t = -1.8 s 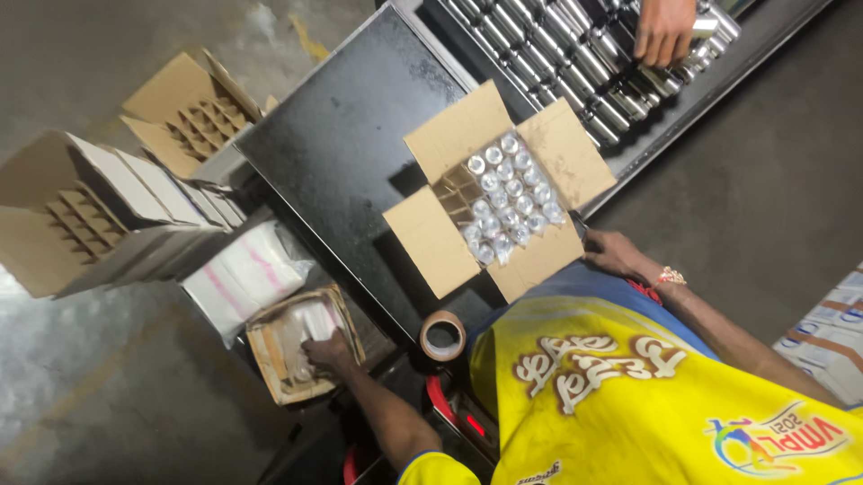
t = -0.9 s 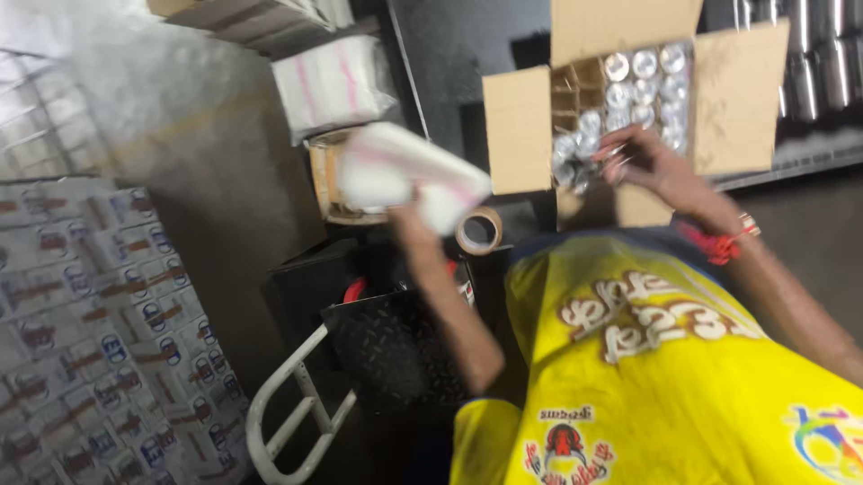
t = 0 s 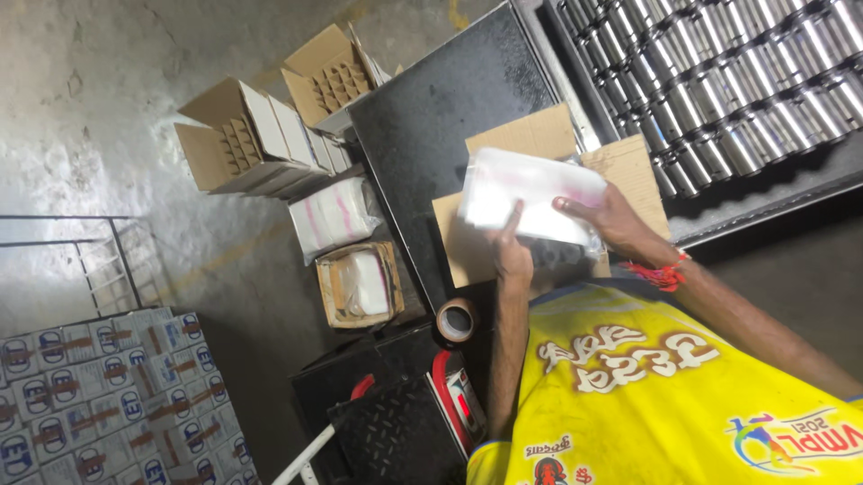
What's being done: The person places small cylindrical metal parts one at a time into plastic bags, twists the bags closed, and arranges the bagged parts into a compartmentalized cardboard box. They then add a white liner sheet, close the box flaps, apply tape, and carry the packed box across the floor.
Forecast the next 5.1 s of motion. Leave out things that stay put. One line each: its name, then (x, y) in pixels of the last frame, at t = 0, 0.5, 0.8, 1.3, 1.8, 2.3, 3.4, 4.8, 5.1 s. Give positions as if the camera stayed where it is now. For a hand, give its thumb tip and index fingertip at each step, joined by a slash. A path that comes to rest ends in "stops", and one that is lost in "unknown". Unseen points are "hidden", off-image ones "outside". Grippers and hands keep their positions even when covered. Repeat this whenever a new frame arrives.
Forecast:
stack of white plastic bags with pink stripe: (530, 197) (532, 217) (540, 231) (544, 263) (503, 238) (488, 263) hidden (503, 255) (521, 258)
left hand: (524, 205)/(510, 191) (513, 215)/(504, 196) (499, 223)/(513, 198) (548, 240)/(554, 232) (508, 220)/(507, 207) (490, 241)/(494, 250) (468, 270)/(472, 289) (488, 236)/(495, 234) (535, 257)/(535, 244)
right hand: (557, 210)/(556, 191) (561, 227)/(557, 222) (567, 238)/(551, 218) (567, 231)/(550, 207) (537, 273)/(528, 205) (512, 268)/(512, 260) (529, 450)/(520, 438) (526, 282)/(528, 272) (549, 295)/(554, 263)

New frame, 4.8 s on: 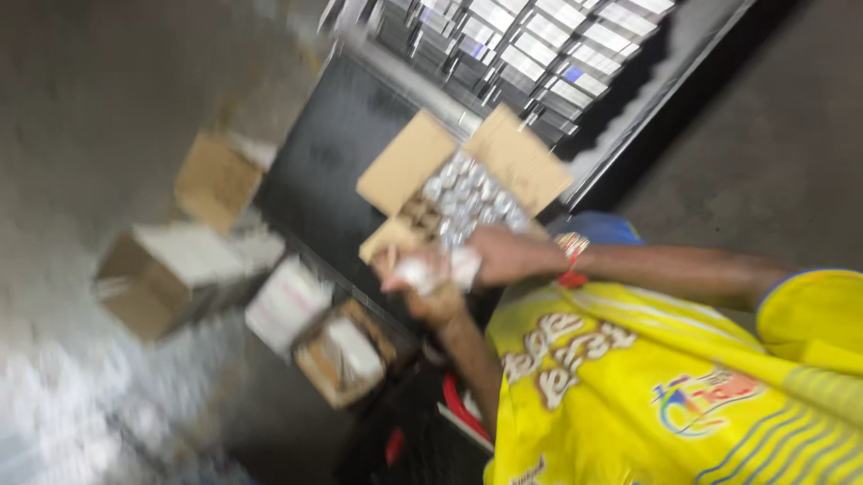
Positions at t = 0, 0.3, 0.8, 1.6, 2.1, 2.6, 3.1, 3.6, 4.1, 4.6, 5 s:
stack of white plastic bags with pink stripe: (434, 271) (454, 263) (472, 275) (455, 288) (444, 255) (468, 279) (493, 323) (447, 333) (423, 344) (457, 283) (442, 333)
shiny metal cylinder: hidden hidden hidden hidden (574, 82) (523, 246) (512, 282) (479, 222) (441, 238) (444, 208) (433, 243)
clear plastic bag: hidden hidden (472, 235) (450, 251) (475, 245) (501, 267) (526, 299) (469, 227) (429, 250) (435, 218) (433, 245)
left hand: (411, 261)/(417, 256) (465, 256)/(460, 244) (476, 258)/(463, 243) (473, 248)/(454, 244) (459, 243)/(454, 238) (477, 250)/(475, 252) (516, 314)/(512, 309) (436, 297)/(439, 299) (416, 311)/(419, 311) (474, 257)/(449, 244) (435, 304)/(428, 297)
right hand: (467, 284)/(465, 274) (494, 284)/(486, 252) (458, 231)/(451, 230) (505, 264)/(505, 250) (568, 105)/(558, 72) (526, 235)/(511, 228) (502, 285)/(500, 285) (476, 215)/(474, 217) (427, 240)/(431, 225) (438, 207)/(442, 203) (441, 248)/(421, 243)

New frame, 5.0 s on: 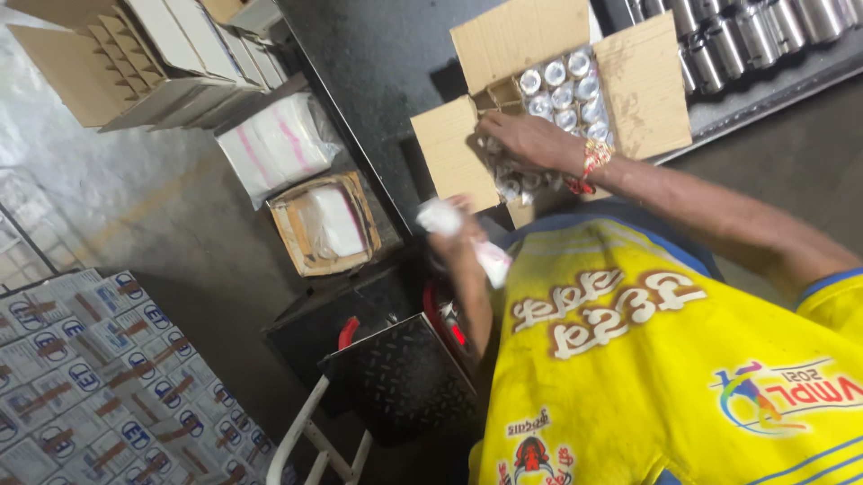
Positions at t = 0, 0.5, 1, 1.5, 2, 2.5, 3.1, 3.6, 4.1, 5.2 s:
stack of white plastic bags with pink stripe: (462, 238) (506, 216) (500, 205) (515, 203) (463, 172) (498, 189) (492, 204) (519, 198) (473, 159) (517, 206)
shiny metal cylinder: hidden hidden hidden hidden hidden (777, 12) (544, 187) (556, 178) (543, 119) (491, 119)
clear plastic bag: hidden (514, 178) (561, 123) (559, 152) (494, 175) (535, 174) (528, 189) (550, 188) (535, 126) (491, 119)
left hand: (469, 207)/(462, 196) (525, 193)/(502, 181) (511, 170)/(500, 158) (525, 161)/(512, 149) (484, 163)/(474, 161) (514, 162)/(505, 159) (503, 165)/(502, 168) (536, 163)/(534, 167) (499, 141)/(492, 108) (533, 186)/(519, 180)
right hand: (499, 149)/(479, 134) (522, 170)/(519, 161) (575, 144)/(580, 129) (580, 201)/(592, 194) (648, 93)/(642, 96) (731, 31)/outside (542, 210)/(538, 181) (553, 177)/(559, 157) (538, 109)/(532, 104) (523, 155)/(522, 152)

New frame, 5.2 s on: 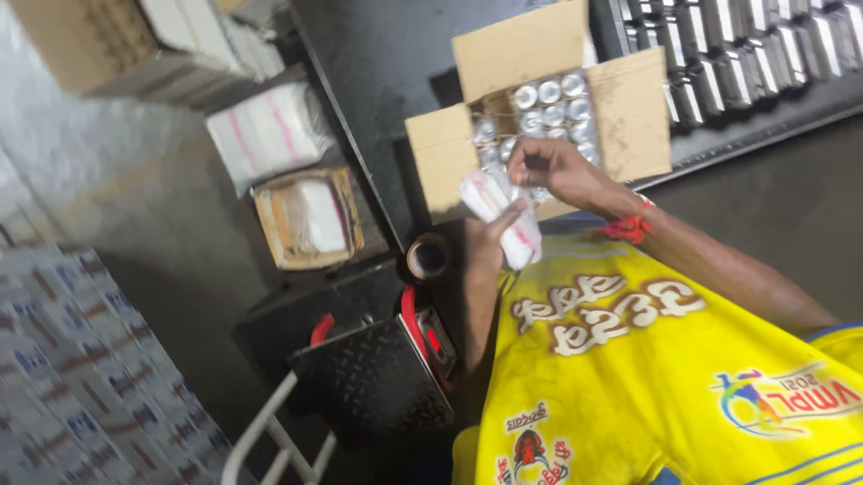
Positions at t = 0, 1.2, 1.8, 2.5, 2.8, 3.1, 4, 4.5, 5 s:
stack of white plastic bags with pink stripe: (500, 218) (464, 184) (480, 211) (500, 205) (493, 213) (459, 232) (484, 212) (487, 212) (493, 211)
shiny metal cylinder: hidden (798, 46) (515, 199) (534, 193) (537, 207) (505, 119) (506, 126) stops
clear plastic bag: (510, 185) (499, 158) (505, 201) (532, 213) (537, 212) (502, 124) stops
clear plastic bag: hidden hidden hidden hidden hidden hidden (496, 182) (505, 165) (517, 199)
left hand: (518, 201)/(505, 193) (483, 160)/(477, 157) (490, 185)/(489, 180) (518, 188)/(519, 184) (520, 203)/(517, 193) (453, 194)/(448, 198) (503, 188)/(490, 181) (499, 189)/(483, 178) (509, 183)/(495, 180)
right hand: (511, 169)/(510, 167) (754, 57)/(783, 31) (523, 221)/(513, 193) (530, 191)/(534, 177) (523, 176)/(506, 177) (517, 128)/(511, 110) (498, 172)/(495, 161) (527, 168)/(531, 157) (546, 193)/(544, 183)

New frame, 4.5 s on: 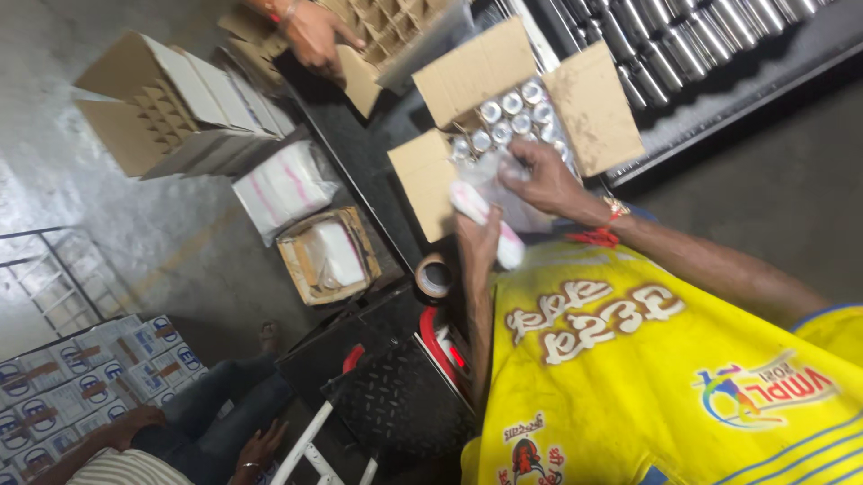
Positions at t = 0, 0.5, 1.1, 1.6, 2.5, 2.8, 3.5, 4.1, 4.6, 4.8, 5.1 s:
stack of white plastic bags with pink stripe: (485, 225) (487, 222) (494, 210) (473, 215) (490, 208) (495, 232) (467, 156) (456, 157) (504, 202) stops
shiny metal cylinder: hidden hidden hidden (701, 35) (567, 187) (528, 222) (495, 92) (474, 115) stops
clear plastic bag: (491, 176) (507, 207) (526, 207) (505, 219) (529, 223) (523, 233) (485, 109) (475, 118) stops
left hand: (493, 201)/(477, 193) (498, 193)/(484, 192) (509, 189)/(504, 184) (491, 209)/(488, 196) (505, 195)/(499, 197) (507, 205)/(505, 207) (476, 130)/(474, 130) (473, 142)/(472, 137) (519, 172)/(509, 162) (521, 189)/(512, 172) (529, 191)/(515, 174)
right hand: (509, 176)/(511, 164) (532, 196)/(528, 186) (535, 199)/(544, 192) (688, 50)/(698, 24) (582, 169)/(575, 172) (532, 212)/(536, 194) (489, 109)/(494, 95) (481, 114)/(461, 100) (518, 139)/(517, 135) (521, 146)/(520, 146) (516, 165)/(515, 162)

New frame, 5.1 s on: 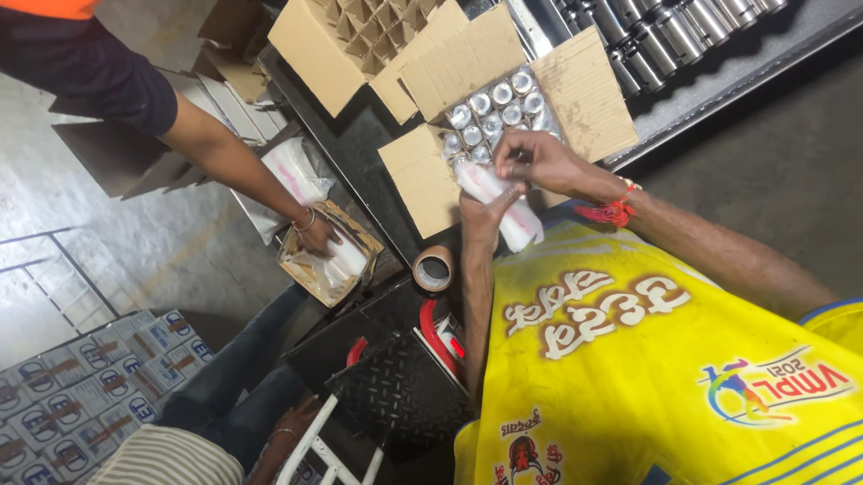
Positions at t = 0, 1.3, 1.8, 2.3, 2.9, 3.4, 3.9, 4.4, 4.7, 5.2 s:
stack of white plastic bags with pink stripe: (498, 205) (436, 230) (466, 195) (472, 229) (439, 155) (454, 176) (467, 197) (483, 275) (478, 309) (507, 300)
shiny metal cylinder: hidden hidden (643, 71) (492, 209) (501, 123) (484, 88) (449, 127) hidden hidden hidden
clear plastic bag: (502, 182) (462, 195) (500, 190) (489, 220) (497, 130) (471, 101) (448, 130) hidden hidden hidden
left hand: (518, 188)/(505, 171) (448, 205)/(444, 199) (480, 183)/(474, 184) (481, 209)/(483, 201) (455, 145)/(441, 110) (472, 158)/(441, 119) (475, 194)/(455, 178) (466, 272)/(472, 259) (471, 306)/(475, 292) (503, 312)/(506, 303)
right hand: (504, 164)/(503, 161) (727, 11)/(723, 2) (651, 47)/(626, 54) (488, 214)/(491, 188) (488, 105)/(488, 114) (463, 73)/(473, 65) (458, 139)/(441, 119) (453, 176)/(437, 115) (491, 304)/(466, 288) (517, 301)/(507, 283)

